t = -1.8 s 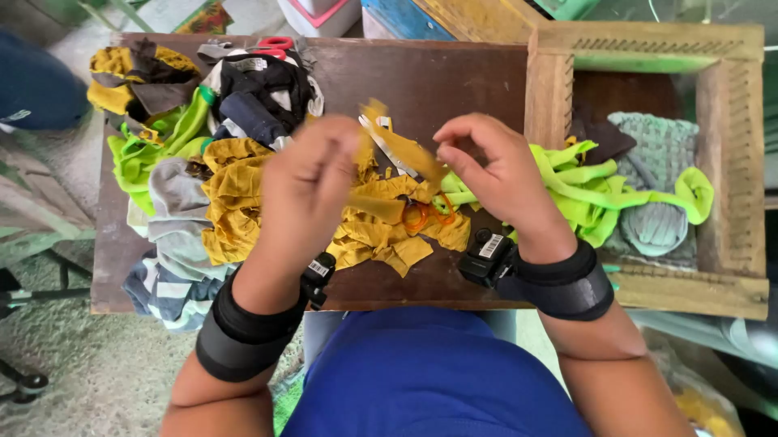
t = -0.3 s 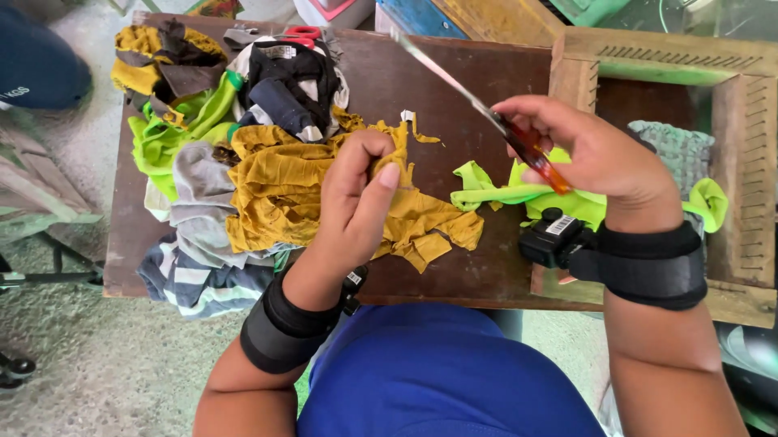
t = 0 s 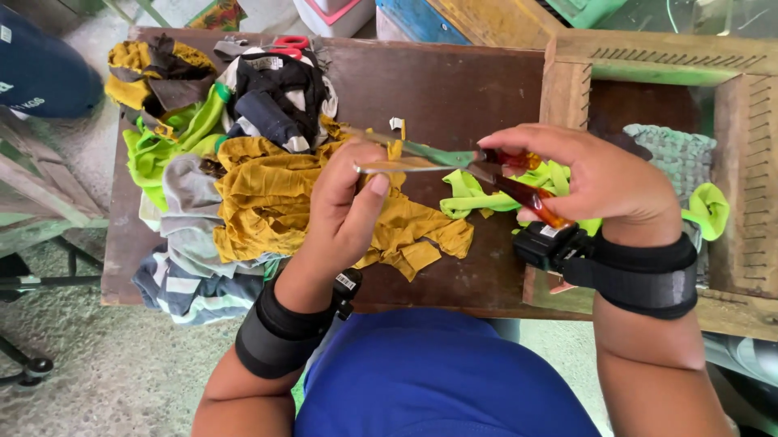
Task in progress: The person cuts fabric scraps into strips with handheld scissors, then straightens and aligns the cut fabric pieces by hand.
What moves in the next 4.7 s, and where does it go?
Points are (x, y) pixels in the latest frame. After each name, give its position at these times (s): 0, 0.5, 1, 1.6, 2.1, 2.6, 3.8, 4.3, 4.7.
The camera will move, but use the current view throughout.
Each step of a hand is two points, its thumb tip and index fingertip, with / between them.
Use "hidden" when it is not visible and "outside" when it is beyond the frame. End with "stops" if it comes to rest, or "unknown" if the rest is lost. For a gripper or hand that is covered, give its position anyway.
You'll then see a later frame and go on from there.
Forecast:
orange-handled scissors: (468, 163) (471, 168) (464, 170) (463, 172) (467, 175) (472, 180) (446, 128) (457, 163) (452, 162)
mustard yellow fabric strip: (393, 158) (408, 166) (396, 152) (381, 147) (380, 156) (387, 157) (391, 123) (378, 122) (362, 130)
left hand: (382, 177)/(387, 167) (392, 174)/(400, 172) (376, 158)/(388, 158) (369, 151)/(377, 163) (366, 158)/(370, 169) (373, 165)/(383, 165) (382, 147)/(388, 132) (374, 140)/(372, 143) (369, 136)/(363, 142)
right hand: (523, 214)/(483, 146) (539, 203)/(491, 152) (512, 222)/(475, 168) (506, 222)/(474, 171) (508, 221)/(479, 174) (511, 227)/(480, 178) (471, 188)/(473, 120) (482, 218)/(464, 164) (484, 212)/(460, 165)

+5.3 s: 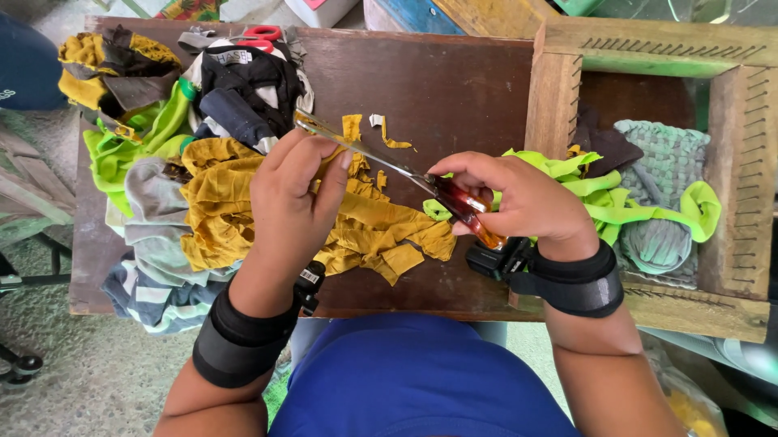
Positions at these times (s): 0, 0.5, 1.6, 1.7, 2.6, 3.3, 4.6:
orange-handled scissors: (416, 177) (415, 181) (415, 180) (416, 182) (419, 178) (381, 189) (381, 189)
mustard yellow fabric strip: (338, 148) (339, 147) (336, 149) (333, 156) (385, 200) (397, 215) (381, 202)
left hand: (345, 153)/(336, 153) (340, 161)/(333, 152) (333, 162)/(333, 157) (333, 164)/(330, 161) (378, 208)/(374, 195) (384, 222)/(393, 206) (298, 222)/(301, 222)
right hand: (454, 231)/(435, 173) (465, 222)/(436, 180) (454, 228)/(436, 178) (455, 225)/(438, 179) (441, 202)/(443, 186) (423, 204)/(432, 193) (462, 211)/(452, 194)

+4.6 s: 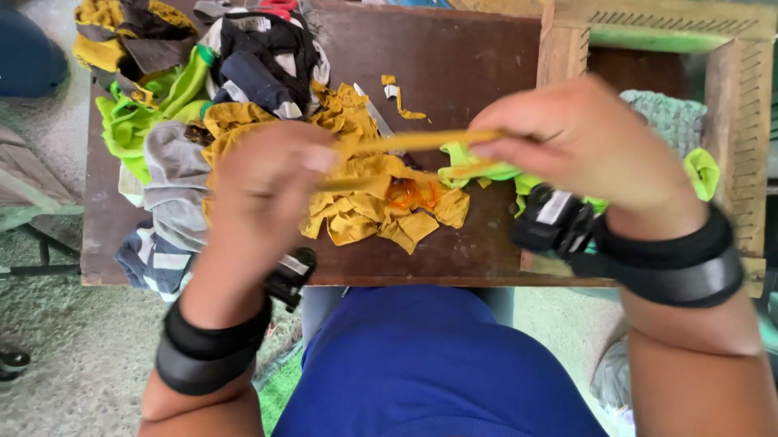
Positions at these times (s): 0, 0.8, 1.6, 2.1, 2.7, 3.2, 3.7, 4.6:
mustard yellow fabric strip: (407, 141) (438, 137) (475, 171) (281, 15) (473, 138) (381, 72) (409, 64) (307, 104)
left hand: (328, 156)/(330, 159) (332, 161)/(348, 141) (480, 207)/(476, 134) (138, 56)/(182, 49) (459, 172)/(459, 100) (128, 69)/(172, 109) (206, 84)/(235, 127) (329, 130)/(311, 105)
right hand: (483, 152)/(473, 138) (532, 145)/(511, 119) (492, 170)/(469, 142) (633, 59)/(630, 67) (469, 150)/(488, 136) (649, 94)/(643, 93) (719, 75)/(706, 80) (434, 217)/(432, 212)

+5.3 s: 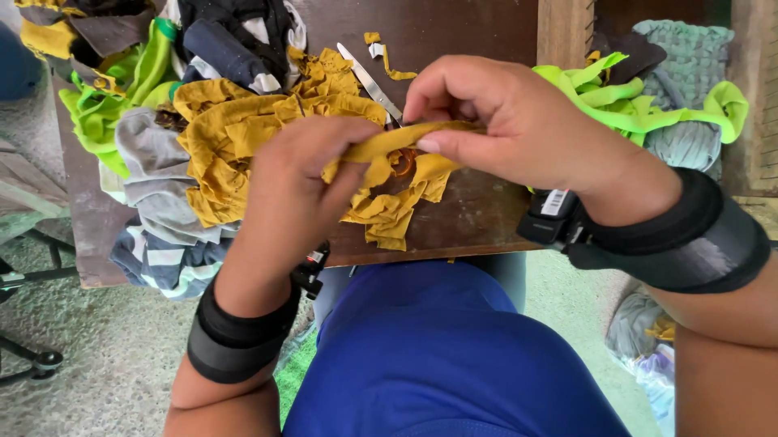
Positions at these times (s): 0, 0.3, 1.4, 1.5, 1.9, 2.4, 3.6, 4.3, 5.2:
mustard yellow fabric strip: (391, 140) (328, 36) (334, 48) (435, 85) (430, 110) (402, 85) (415, 157) (399, 170) (387, 159)
left hand: (358, 157)/(362, 132) (58, 115)/(95, 122) (66, 119)/(81, 94) (241, 131)/(174, 49) (374, 132)/(379, 108) (213, 109)/(199, 85) (411, 199)/(401, 171) (407, 179)/(402, 171) (386, 174)/(391, 166)
right hand: (432, 150)/(421, 122) (546, 78)/(512, 62) (527, 80)/(479, 51) (527, 80)/(479, 51) (485, 124)/(463, 93) (616, 78)/(582, 50) (441, 132)/(436, 114) (416, 151)/(410, 147) (400, 144)/(397, 138)

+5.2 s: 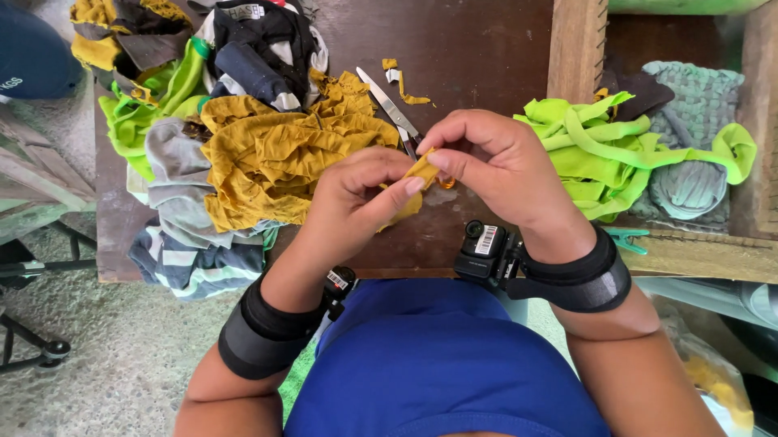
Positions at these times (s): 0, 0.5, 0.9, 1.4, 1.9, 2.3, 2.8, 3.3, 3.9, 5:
orange-handled scissors: (402, 124) (402, 124) (421, 116) (423, 112) (412, 104) (406, 95) (427, 107) (445, 172) (451, 204) (455, 203)
mustard yellow fabric strip: (421, 172) (427, 178) (404, 177) (398, 174) (396, 168) (394, 159) (388, 159) (372, 135) (394, 142) (410, 149)
left hand: (419, 187)/(423, 179) (421, 197)/(428, 181) (399, 184)/(410, 153) (391, 182)/(393, 143) (393, 175)/(391, 134) (392, 176)/(388, 133) (389, 170)/(384, 122) (376, 147)/(348, 90) (400, 165)/(384, 105) (420, 178)/(398, 105)
right hand: (434, 158)/(431, 152) (432, 157)/(429, 160) (435, 159)/(435, 147) (443, 149)/(445, 134) (460, 131)/(452, 113) (414, 149)/(415, 118) (447, 150)/(449, 147) (495, 248)/(475, 185) (505, 262)/(477, 205) (499, 265)/(480, 209)

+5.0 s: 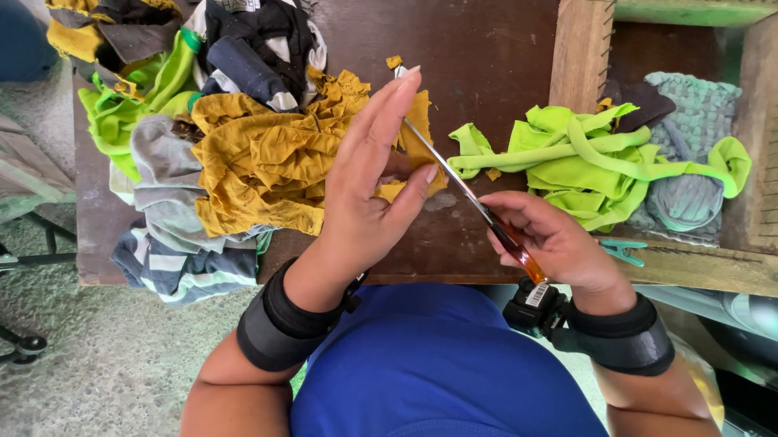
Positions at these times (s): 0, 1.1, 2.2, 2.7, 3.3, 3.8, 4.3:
orange-handled scissors: (468, 194) (452, 187) (453, 188) (420, 173) (370, 174) (360, 163) (393, 181)
mustard yellow fabric strip: (419, 140) (418, 131) (412, 113) (367, 72) (347, 80) (335, 88) (361, 106)
left hand: (427, 169)/(411, 93) (419, 151)/(413, 148) (413, 138)/(407, 139) (372, 102)/(372, 94) (364, 110)/(352, 122) (350, 116)/(342, 125) (367, 123)/(361, 139)
right hand: (499, 260)/(482, 203) (486, 260)/(478, 199) (484, 265)/(473, 194) (466, 249)/(459, 173) (470, 226)/(445, 161) (462, 216)/(434, 149) (471, 237)/(455, 168)

